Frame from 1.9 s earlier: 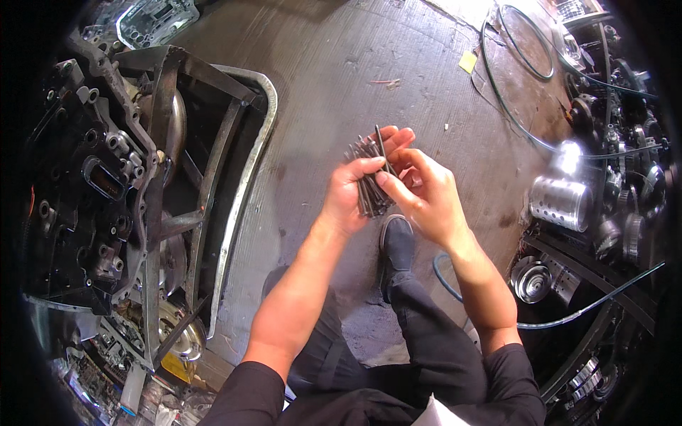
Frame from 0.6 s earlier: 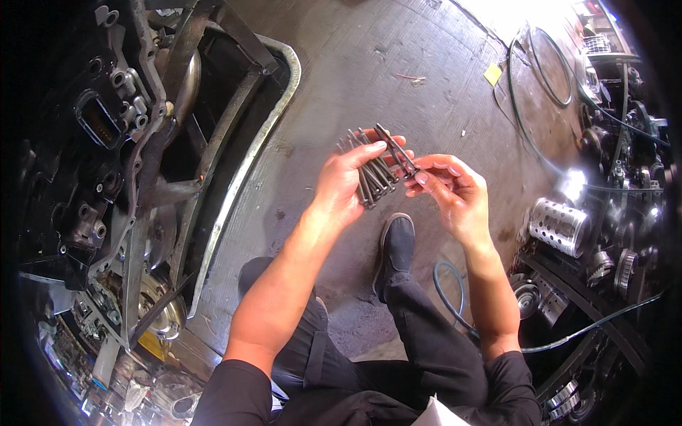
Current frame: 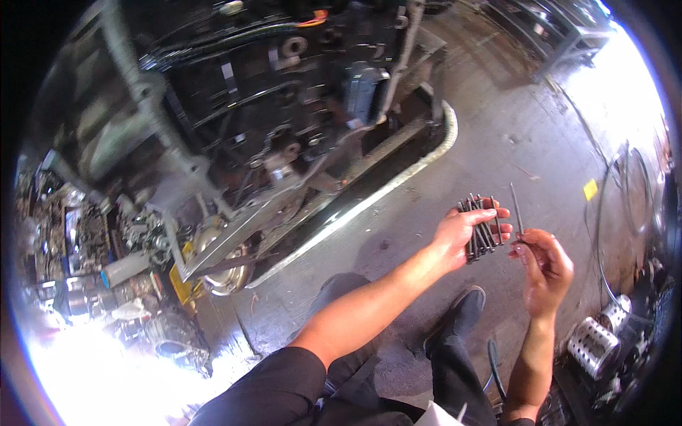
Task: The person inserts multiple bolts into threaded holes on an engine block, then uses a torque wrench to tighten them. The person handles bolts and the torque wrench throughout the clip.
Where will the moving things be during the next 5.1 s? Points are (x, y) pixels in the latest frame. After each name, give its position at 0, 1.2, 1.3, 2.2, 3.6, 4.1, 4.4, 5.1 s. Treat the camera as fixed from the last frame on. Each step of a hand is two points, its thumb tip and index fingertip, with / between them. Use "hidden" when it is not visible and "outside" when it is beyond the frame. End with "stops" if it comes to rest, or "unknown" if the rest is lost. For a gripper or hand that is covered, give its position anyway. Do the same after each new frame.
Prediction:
bunch of long steel bolts: (481, 229) (440, 223) (436, 222) (419, 218) (399, 231) (399, 225) (396, 200) (397, 204)
long steel bolt: (517, 211) (294, 190) (288, 177) (284, 171) stops
long steel bolt: hidden hidden hidden (435, 246) (383, 132) (371, 122) stops
long steel bolt: hidden hidden hidden hidden hidden hidden (408, 179) (414, 144)
left hand: (491, 209)/(494, 204) (427, 205)/(426, 198) (424, 204)/(424, 197) (427, 195)/(431, 188) (402, 181)/(421, 179) (399, 179)/(408, 172) (399, 176)/(403, 168) (396, 188)/(413, 168)
right hand: (520, 245)/(523, 234) (315, 207)/(314, 190) (303, 191)/(307, 176) (420, 258)/(434, 253) (392, 165)/(390, 151) (371, 161)/(390, 143) (430, 212)/(426, 200) (449, 176)/(450, 163)

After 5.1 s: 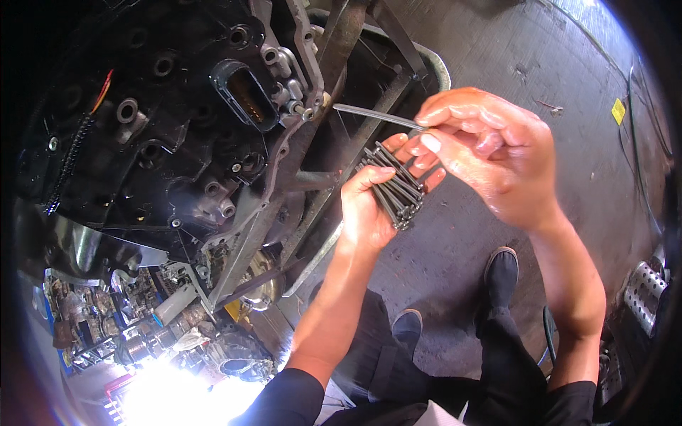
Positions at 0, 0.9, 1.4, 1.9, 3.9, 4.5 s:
bunch of long steel bolts: (394, 187) (397, 215) (397, 189) (419, 189) (425, 202) (408, 203)
long steel bolt: (378, 115) (291, 101) stops
long steel bolt: hidden hidden hidden hidden (445, 174) (429, 112)
left hand: (386, 170)/(403, 138) (385, 166)/(402, 154) (383, 169)/(406, 136) (412, 171)/(442, 128) (422, 176)/(459, 145) (397, 180)/(431, 148)
right hand: (437, 143)/(432, 125) (320, 119)/(328, 100) (414, 147)/(417, 132) (448, 221)/(436, 189) (472, 217)/(464, 206) (479, 167)/(476, 147)

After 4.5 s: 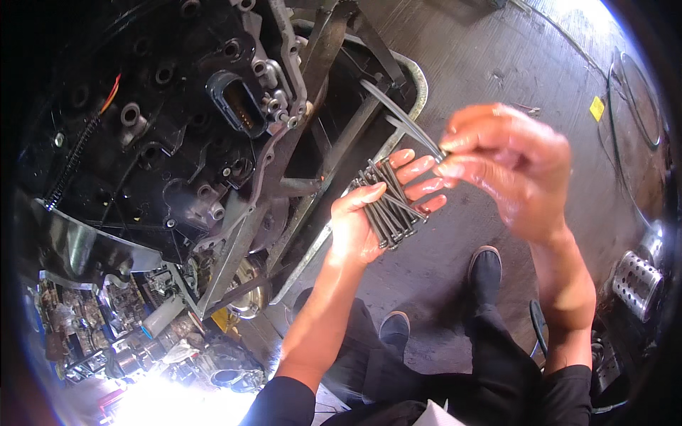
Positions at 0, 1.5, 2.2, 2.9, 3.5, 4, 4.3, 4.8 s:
bunch of long steel bolts: (388, 204) (399, 201) (393, 200) (401, 194) (433, 190) (434, 184) (451, 190) (469, 205)
long steel bolt: (403, 117) (319, 24) outside outside (447, 179) (457, 145) (475, 153) (485, 180)
left hand: (376, 183)/(409, 152) (390, 179)/(420, 151) (383, 179)/(411, 151) (391, 175)/(421, 138) (418, 180)/(448, 121) (420, 183)/(448, 124) (449, 178)/(468, 136) (476, 185)/(492, 169)
right hand: (451, 165)/(447, 147) (360, 51)/(363, 6) (317, 9)/outside (317, 32)/(324, 4) (448, 196)/(455, 175) (468, 174)/(457, 170) (483, 176)/(473, 177) (492, 200)/(487, 196)

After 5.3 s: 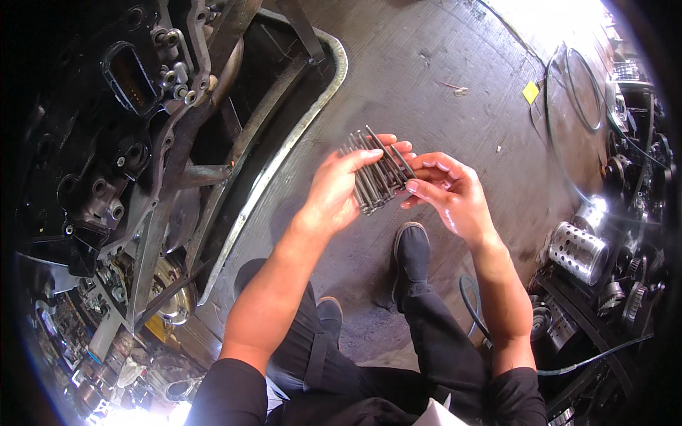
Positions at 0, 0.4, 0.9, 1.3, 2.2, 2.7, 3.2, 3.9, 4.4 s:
bunch of long steel bolts: (373, 174) (365, 172) (364, 174) (364, 176) (366, 179) (365, 180) (356, 183) (322, 185) (302, 190)
long steel bolt: (403, 162) (404, 158) (397, 160) (394, 167) (391, 165) (383, 166) (373, 169) (347, 149) (315, 165)
left hand: (374, 149)/(391, 139) (368, 148)/(381, 140) (369, 151)/(386, 143) (372, 155)/(386, 146) (378, 158)/(390, 151) (379, 163)/(390, 149) (367, 167)/(381, 150) (329, 162)/(342, 145) (310, 173)/(321, 144)
right hand: (415, 181)/(409, 163) (415, 173)/(418, 162) (412, 185)/(411, 163) (407, 202)/(410, 179) (404, 204)/(405, 194) (401, 206)/(399, 192) (396, 208)/(392, 197) (375, 203)/(377, 188) (347, 206)/(343, 198)

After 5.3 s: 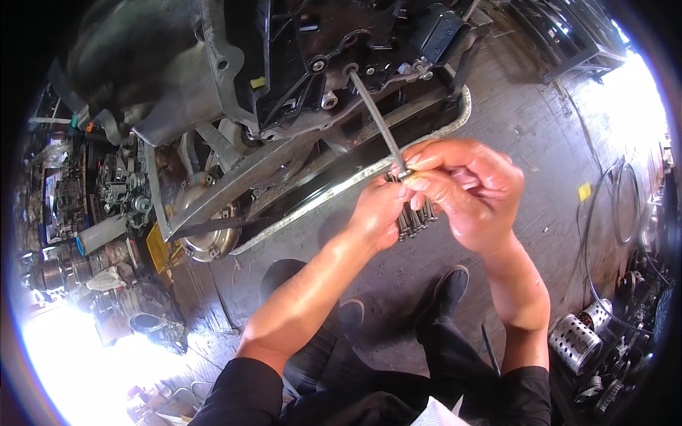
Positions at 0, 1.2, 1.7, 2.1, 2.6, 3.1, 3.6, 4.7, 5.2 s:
bunch of long steel bolts: (413, 211) (361, 209) (367, 211) (369, 208) (370, 208) (372, 209) (368, 202) (397, 219) (404, 218)
long steel bolt: (378, 121) outside (484, 30) (485, 28) (456, 12) (443, 6) (447, 6) (420, 191) (423, 182)
left hand: (420, 178)/(424, 173) (373, 196)/(376, 176) (378, 198)/(379, 180) (380, 194)/(383, 176) (382, 194)/(384, 176) (384, 194)/(386, 176) (378, 187)/(380, 169) (383, 227)/(412, 163) (388, 224)/(412, 164)
right hand: (417, 173)/(416, 158) (472, 8)/outside (506, 62)/(517, 47) (498, 57)/(510, 42) (466, 39)/(470, 13) (466, 21)/(464, 9) (459, 26)/(460, 7) (437, 218)/(436, 207) (421, 215)/(429, 205)

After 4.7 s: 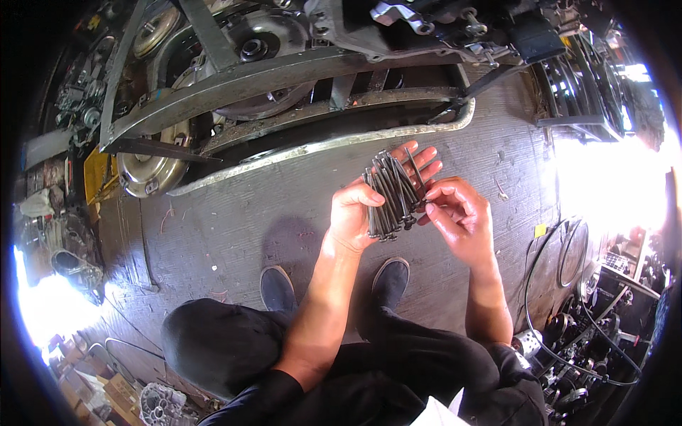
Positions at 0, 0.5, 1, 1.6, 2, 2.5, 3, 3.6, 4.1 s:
bunch of long steel bolts: (390, 195) (393, 197) (389, 198) (376, 194) (374, 196) (382, 195) (378, 192) (377, 193) (377, 197)
left hand: (378, 198)/(418, 142) (377, 197)/(413, 145) (374, 198)/(408, 145) (369, 189)/(392, 144) (382, 178)/(391, 152) (387, 172)/(394, 166) (384, 169)/(391, 164) (383, 168)/(391, 163) (392, 175)/(399, 167)
right hand: (427, 206)/(431, 195) (409, 199)/(417, 191) (431, 183)/(427, 183) (408, 192)/(401, 185) (408, 195)/(402, 185) (414, 186)/(403, 181) (417, 188)/(411, 189) (414, 191)/(413, 193) (395, 195)/(398, 184)

